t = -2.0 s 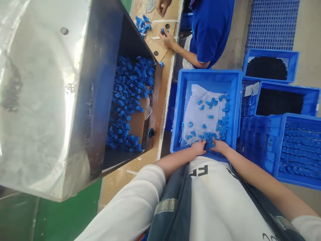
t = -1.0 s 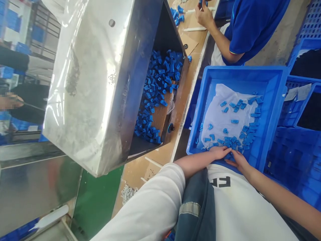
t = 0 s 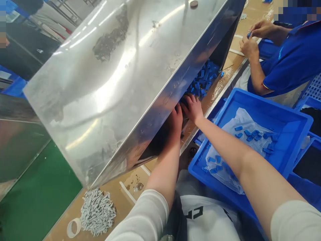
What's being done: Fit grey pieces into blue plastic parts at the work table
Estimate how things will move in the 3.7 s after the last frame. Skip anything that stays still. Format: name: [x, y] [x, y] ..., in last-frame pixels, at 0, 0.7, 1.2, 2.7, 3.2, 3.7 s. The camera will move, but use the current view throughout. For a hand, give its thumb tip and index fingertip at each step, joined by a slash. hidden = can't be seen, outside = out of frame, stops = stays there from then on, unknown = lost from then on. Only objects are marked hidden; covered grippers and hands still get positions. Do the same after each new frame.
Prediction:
white cloth liner: [238, 149] [238, 149] [238, 149] [238, 149] [237, 160] outside
few blue plastic parts: hidden hidden hidden [262, 136] [260, 140] [213, 91]
right hand: [183, 104]/[183, 97] [190, 107]/[186, 95] [275, 131]/[272, 126] [250, 139]/[248, 139] [265, 131]/[268, 127] [216, 96]/[215, 87]

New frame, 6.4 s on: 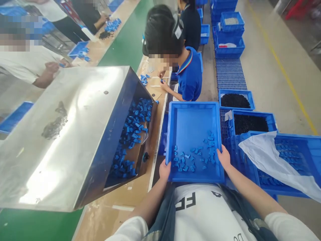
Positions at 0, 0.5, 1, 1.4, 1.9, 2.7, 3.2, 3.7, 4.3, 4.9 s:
shallow blue plastic tray: [195, 142] [211, 134] [204, 149] [197, 139] [197, 136] stops
handful of blue plastic parts: hidden hidden hidden [193, 161] [193, 161] [190, 158] [161, 133] hidden hidden hidden
handful of blue plastic parts: hidden hidden hidden hidden hidden hidden [192, 147] [192, 147] [192, 147] [194, 140]
right hand: [218, 150]/[219, 146] [244, 157]/[250, 150] [224, 154]/[228, 151] [214, 146]/[217, 141] [202, 158]/[209, 156] [194, 155]/[194, 157] [161, 134]/[165, 132] [177, 134]/[176, 132] [193, 152]/[191, 142] [195, 142]/[193, 138]

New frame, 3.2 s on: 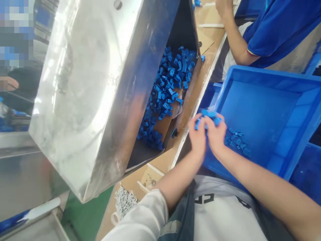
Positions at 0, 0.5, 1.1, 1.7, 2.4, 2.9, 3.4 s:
handful of blue plastic parts: [237, 141] [237, 141] [237, 141] [238, 129] [248, 127] hidden hidden
small bunch of blue plastic parts: hidden hidden hidden [234, 132] [224, 127] hidden hidden
left hand: [201, 118]/[200, 114] [201, 136]/[201, 126] [231, 144]/[238, 129] [236, 137]/[239, 128] [218, 117]/[222, 113] [164, 119]/[158, 111] [209, 155]/[211, 155]
right hand: [203, 116]/[208, 112] [228, 121]/[225, 117] [231, 145]/[234, 132] [240, 134]/[239, 127] [245, 118]/[246, 117] [184, 92]/[182, 90] [237, 140]/[243, 133]

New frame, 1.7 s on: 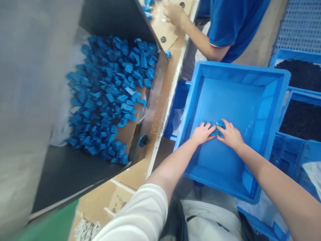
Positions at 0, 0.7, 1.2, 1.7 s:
small bunch of blue plastic parts: [213, 133] [194, 130] hidden hidden
left hand: [216, 137]/[217, 128] [185, 119]/[194, 113] [113, 128]/[106, 117] [188, 163]/[191, 161]
right hand: [219, 135]/[217, 127] [218, 116]/[220, 115] [135, 90]/[136, 89] [217, 141]/[222, 133]

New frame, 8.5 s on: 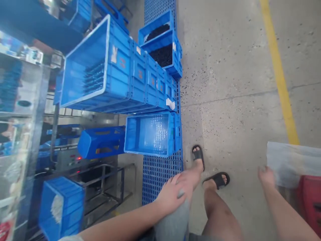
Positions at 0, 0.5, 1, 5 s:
blue plastic stool: [100, 143] [100, 143] [100, 143] [44, 160]
left hand: [185, 197]/[189, 183] [171, 177]/[174, 169] unknown

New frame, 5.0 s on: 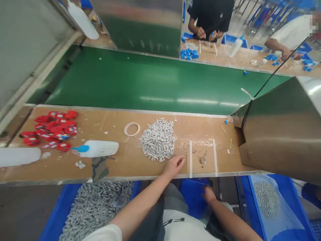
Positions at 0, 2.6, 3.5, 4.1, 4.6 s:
left hand: [183, 161]/[184, 160] [195, 137]/[192, 136] [193, 134]/[189, 133] unknown

